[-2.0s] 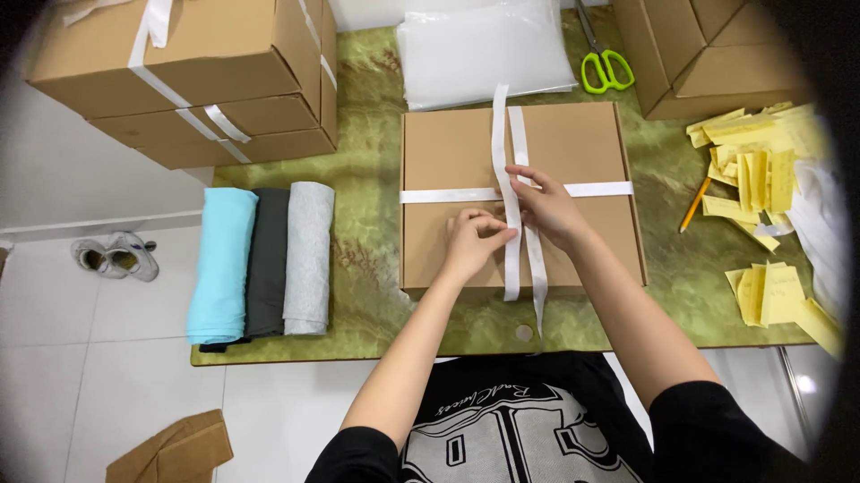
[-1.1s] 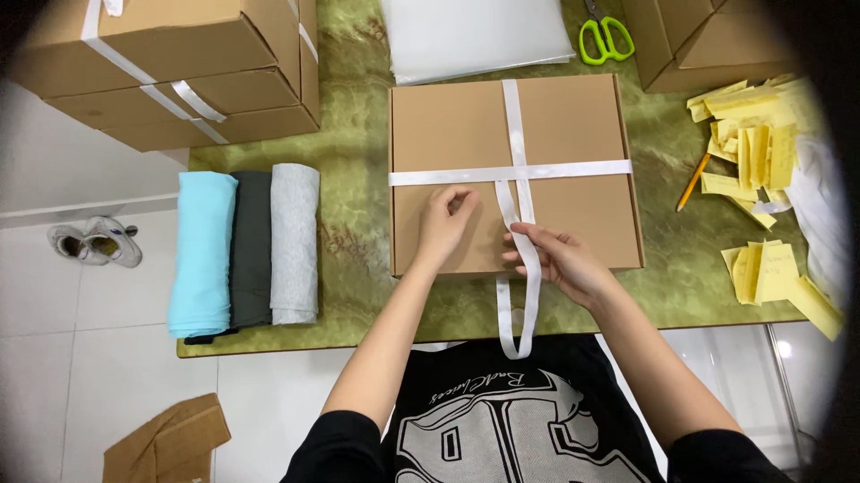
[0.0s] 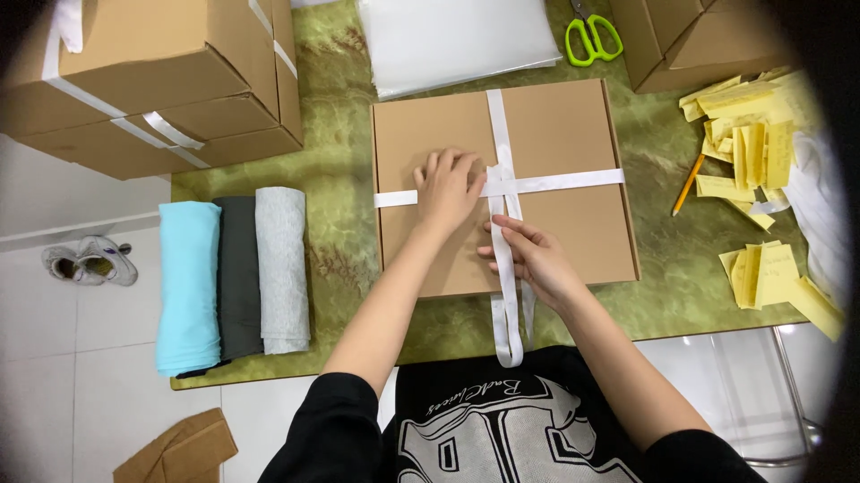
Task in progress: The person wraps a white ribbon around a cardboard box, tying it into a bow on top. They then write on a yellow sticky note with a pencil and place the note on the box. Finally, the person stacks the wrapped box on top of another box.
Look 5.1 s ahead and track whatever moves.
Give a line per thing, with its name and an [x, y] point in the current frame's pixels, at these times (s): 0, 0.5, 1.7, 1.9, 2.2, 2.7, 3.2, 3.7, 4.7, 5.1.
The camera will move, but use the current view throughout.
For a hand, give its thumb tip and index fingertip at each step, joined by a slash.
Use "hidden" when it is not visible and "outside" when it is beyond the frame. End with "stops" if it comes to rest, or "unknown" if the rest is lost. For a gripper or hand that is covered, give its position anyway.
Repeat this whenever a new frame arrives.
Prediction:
brown cardboard box: [501, 186] [501, 186] [501, 186] [501, 186] [501, 186] [501, 186] [501, 186] [501, 186] [501, 186] [507, 211]
white ribbon: [504, 193] [501, 189] [501, 190] [500, 192] [499, 195] [496, 194] [497, 193] [497, 193] [497, 194] [501, 212]
left hand: [484, 180]/[478, 162] [494, 103]/[488, 104] [510, 304]/[537, 272] [529, 289]/[537, 283] [487, 288]/[487, 288] [462, 223]/[450, 220] [493, 238]/[492, 230] [494, 235]/[491, 236] [497, 228]/[492, 233] [477, 224]/[472, 232]
right hand: [503, 230]/[493, 219] [496, 168]/[501, 162] [483, 157]/[492, 162] [483, 156]/[492, 161] [484, 156]/[493, 162] [486, 155]/[494, 161] [483, 156]/[490, 161] [482, 155]/[489, 160] [485, 151]/[491, 156] [519, 176]/[519, 179]

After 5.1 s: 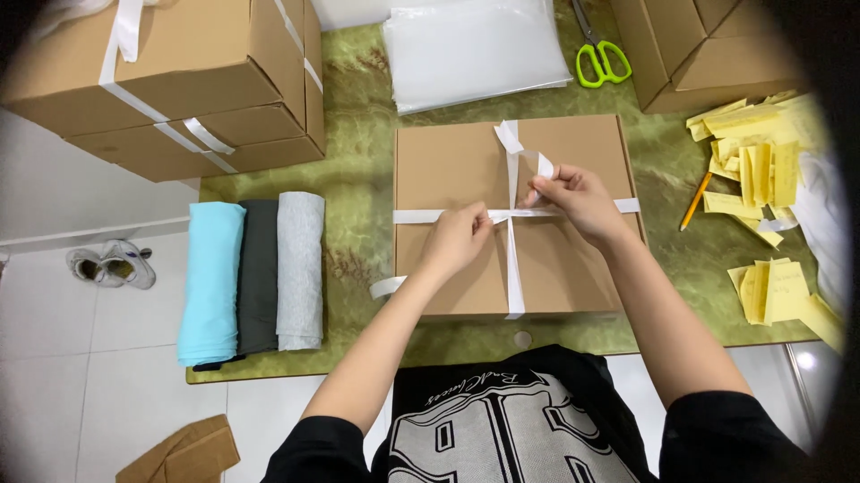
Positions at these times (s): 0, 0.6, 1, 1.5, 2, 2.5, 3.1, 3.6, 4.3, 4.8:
brown cardboard box: [516, 215] [526, 243] [527, 241] [523, 242] [521, 263] [523, 255] stops
white ribbon: [511, 215] [523, 250] [523, 251] [520, 250] [520, 267] stops
left hand: [487, 226]/[482, 233] [486, 256]/[521, 250] [478, 255]/[527, 246] [488, 249]/[515, 245] [485, 269]/[479, 271] [524, 206]/[522, 231] [526, 249]/[527, 260] [517, 266]/[530, 256] [533, 266]/[540, 256] [529, 266]/[522, 245]
right hand: [528, 180]/[529, 184] [586, 237]/[587, 239] [658, 235]/[702, 210] [558, 270]/[561, 269] [547, 251]/[553, 274] [543, 229]/[544, 256] [532, 255]/[528, 269] [522, 265]/[509, 257] [523, 274]/[516, 263] [532, 274]/[548, 248]

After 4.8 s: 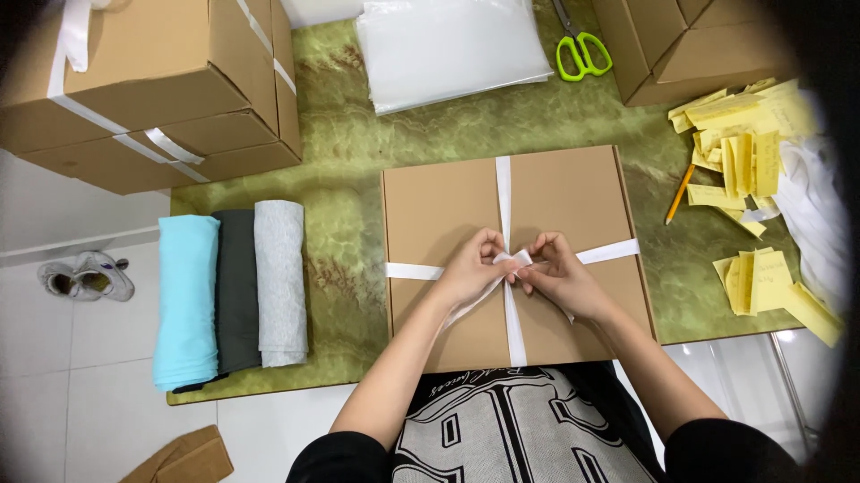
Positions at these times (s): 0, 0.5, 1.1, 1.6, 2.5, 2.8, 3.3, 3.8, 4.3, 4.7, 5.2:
left hand: [518, 266]/[511, 244] [523, 277]/[529, 274] [515, 267]/[530, 263] [517, 266]/[532, 263] [494, 248]/[492, 253] [525, 266]/[524, 253] [498, 240]/[494, 238] [520, 261]/[515, 248] [514, 249]/[506, 252] [516, 239]/[507, 240] [523, 248]/[516, 245]
right hand: [522, 274]/[537, 247] [533, 265]/[545, 238] [527, 260]/[518, 247] [527, 259]/[522, 255] [572, 244]/[570, 240] [561, 228]/[559, 223] [553, 241]/[550, 229] [538, 226]/[535, 205] [529, 252]/[524, 223] [528, 258]/[530, 255] [533, 291]/[534, 289]

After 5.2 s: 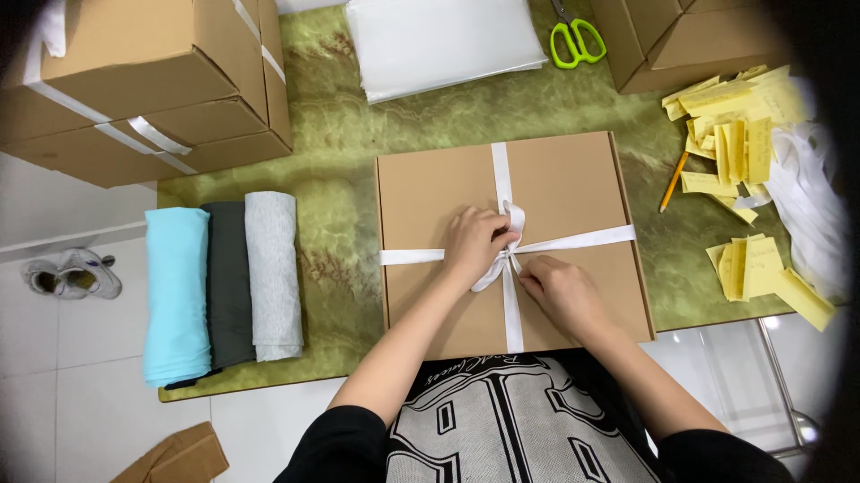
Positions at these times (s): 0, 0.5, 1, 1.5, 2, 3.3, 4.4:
left hand: [516, 239]/[509, 236] [489, 251]/[486, 241] [484, 261]/[481, 249] [485, 265]/[485, 250] [498, 268]/[495, 269] [490, 219]/[491, 211] [516, 240]/[521, 237]
right hand: [527, 281]/[528, 280] [513, 260]/[512, 253] [509, 256]/[510, 251] [505, 254]/[503, 247] [504, 248]/[508, 246] [556, 246]/[567, 239] [578, 302]/[578, 296]

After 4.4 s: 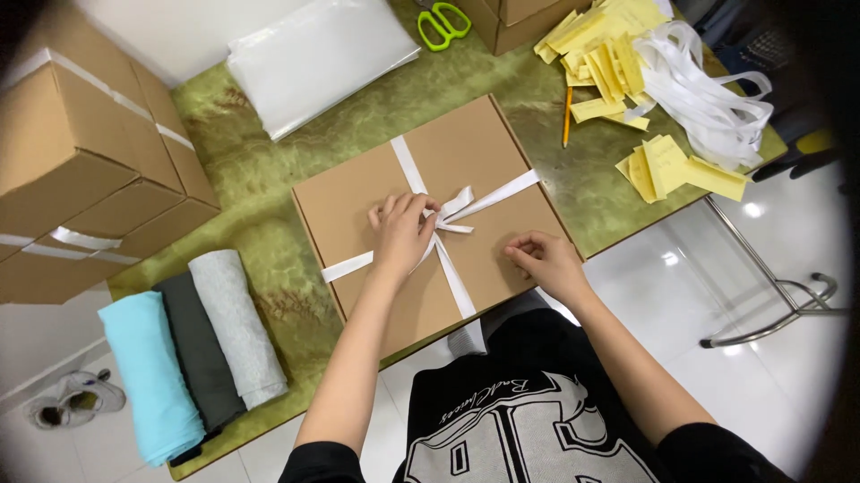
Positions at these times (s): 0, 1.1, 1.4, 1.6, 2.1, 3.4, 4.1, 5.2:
brown cardboard box: [431, 225] [431, 225] [431, 225] [431, 225] [431, 225] [431, 225] [439, 192] [443, 189]
white ribbon: [437, 221] [453, 195] stops
yellow sticky note: hidden [652, 170] [643, 168] [631, 162] [519, 147] [487, 152] [520, 163] [518, 164]
orange pencil: [567, 115] [567, 115] [567, 115] [567, 115] [565, 118] [541, 177] [568, 98] [558, 147]
left hand: [434, 219]/[437, 215] [654, 184]/[658, 183] [644, 174]/[639, 157] [636, 164]/[617, 143] [510, 157]/[501, 157] [465, 167]/[463, 163] [504, 183]/[498, 177] [492, 189]/[459, 175]
right hand: [509, 254]/[509, 249] [655, 193]/[673, 185] [664, 171]/[661, 165] [646, 158]/[643, 153] [563, 131]/[575, 143] [541, 180]/[537, 159] [531, 124]/[525, 127] [507, 182]/[504, 178]

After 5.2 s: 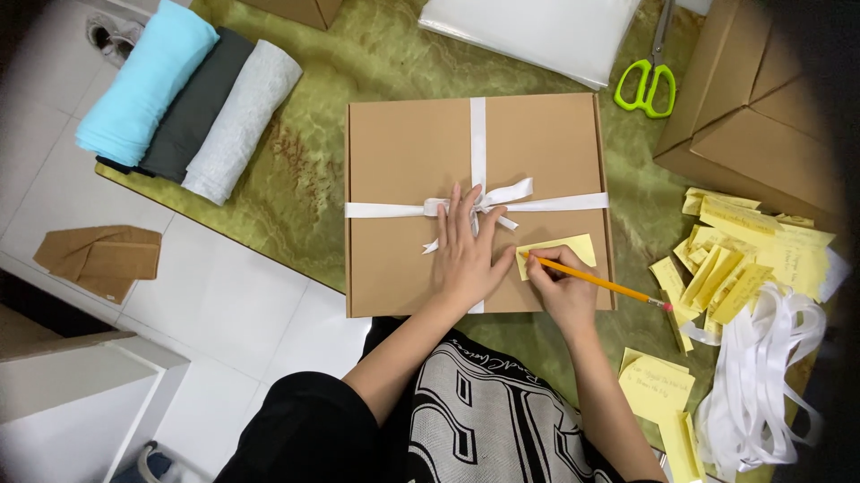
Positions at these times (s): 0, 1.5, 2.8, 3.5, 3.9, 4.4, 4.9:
orange pencil: [601, 282] [601, 281] [628, 276] [624, 278] [627, 279] [626, 271] [630, 272]
right hand: [530, 259]/[533, 253] [537, 258]/[538, 253] [555, 254]/[556, 249] [554, 252]/[554, 247] [561, 249]/[561, 241] [556, 252]/[555, 248] [559, 253]/[558, 249]

